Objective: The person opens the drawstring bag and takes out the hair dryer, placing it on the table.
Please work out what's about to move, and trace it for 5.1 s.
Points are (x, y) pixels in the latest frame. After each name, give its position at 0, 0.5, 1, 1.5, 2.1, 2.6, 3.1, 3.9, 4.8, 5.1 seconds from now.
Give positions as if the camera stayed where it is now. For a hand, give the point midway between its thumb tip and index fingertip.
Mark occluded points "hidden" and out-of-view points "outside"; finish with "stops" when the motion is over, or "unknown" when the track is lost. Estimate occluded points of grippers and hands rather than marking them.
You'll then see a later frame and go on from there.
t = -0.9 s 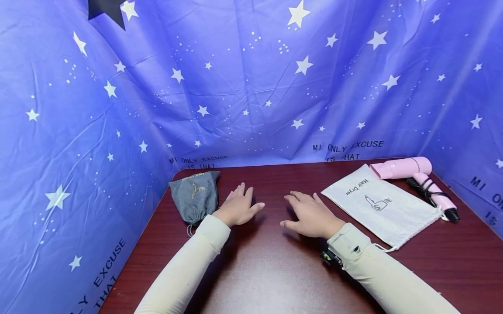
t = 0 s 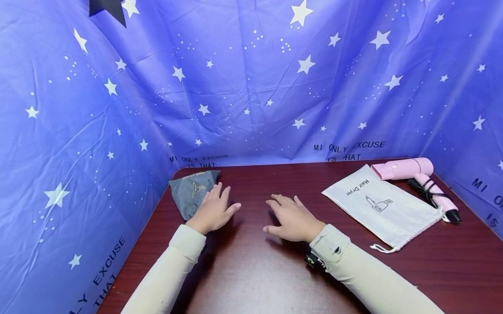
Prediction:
gray drawstring bag: (195, 194) (195, 194) (195, 194) (195, 194) (195, 194) (195, 194) (197, 194) (203, 196) (213, 199) (217, 199)
left hand: (240, 196) (225, 194) (212, 191) (201, 187) (197, 186) (198, 188) (199, 189) (205, 191) (215, 194) (220, 195)
right hand: (272, 215) (259, 218) (245, 222) (235, 228) (222, 226) (215, 223) (216, 224) (222, 227) (234, 229) (238, 231)

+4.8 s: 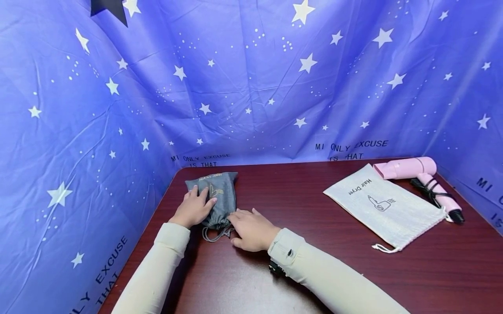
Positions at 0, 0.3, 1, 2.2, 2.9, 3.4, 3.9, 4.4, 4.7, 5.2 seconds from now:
gray drawstring bag: (215, 198) (218, 199) (225, 201) (238, 204) (246, 206) (252, 207) (256, 208) stops
left hand: (217, 193) (221, 194) (229, 197) (243, 201) (253, 203) (259, 204) (264, 206) (263, 206) (256, 214) (262, 241)
right hand: (235, 229) (240, 230) (248, 232) (262, 237) (272, 240) (277, 239) (282, 241) stops

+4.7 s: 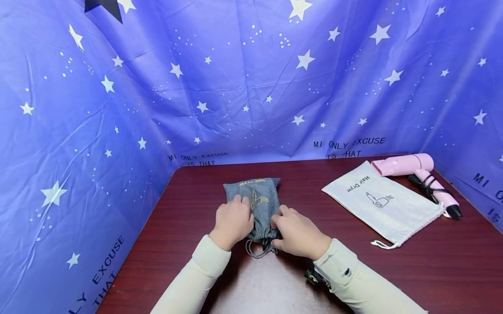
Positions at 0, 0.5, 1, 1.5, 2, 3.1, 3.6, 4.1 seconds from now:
left hand: (255, 213) (260, 240) (258, 237) (259, 229) (259, 217) stops
right hand: (281, 238) (281, 238) (280, 236) (277, 228) (275, 216) (277, 214) stops

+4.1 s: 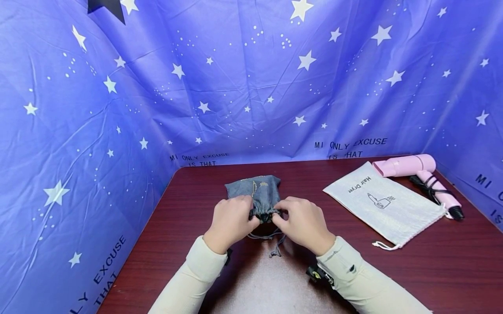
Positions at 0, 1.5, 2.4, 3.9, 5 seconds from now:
left hand: (257, 217) (251, 216) (248, 215) stops
right hand: (282, 213) (286, 209) (288, 207) (292, 204) (295, 204)

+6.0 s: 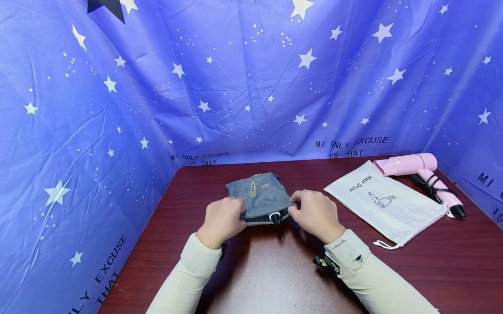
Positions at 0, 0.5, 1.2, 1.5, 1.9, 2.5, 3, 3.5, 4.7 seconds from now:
gray drawstring bag: (259, 197) (259, 197) (259, 202) (259, 204) stops
left hand: (246, 219) (247, 220) (249, 228) (251, 232) (248, 232) (254, 232) (260, 213) (258, 185) (249, 178)
right hand: (298, 207) (300, 209) (298, 215) (298, 216) (299, 220) (296, 227) (289, 235) stops

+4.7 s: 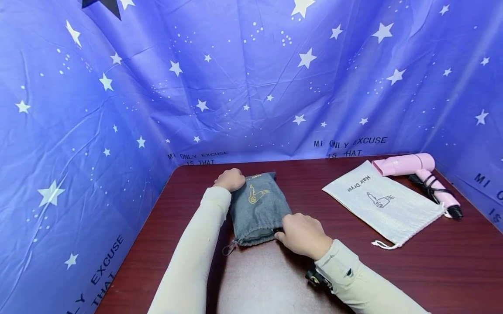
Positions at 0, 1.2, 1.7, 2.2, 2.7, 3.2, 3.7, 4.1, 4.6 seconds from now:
white hair dryer: hidden (279, 229) (280, 232) (281, 233) (282, 234) (284, 236) (285, 238) (284, 240) (287, 236)
left hand: (248, 178) (247, 175) (248, 178) (250, 181) (250, 182) (250, 182) (251, 181) (255, 185) (259, 183)
right hand: (288, 237) (294, 242) (295, 246) (297, 249) (300, 255) (302, 259) (303, 260) (299, 260) (296, 247)

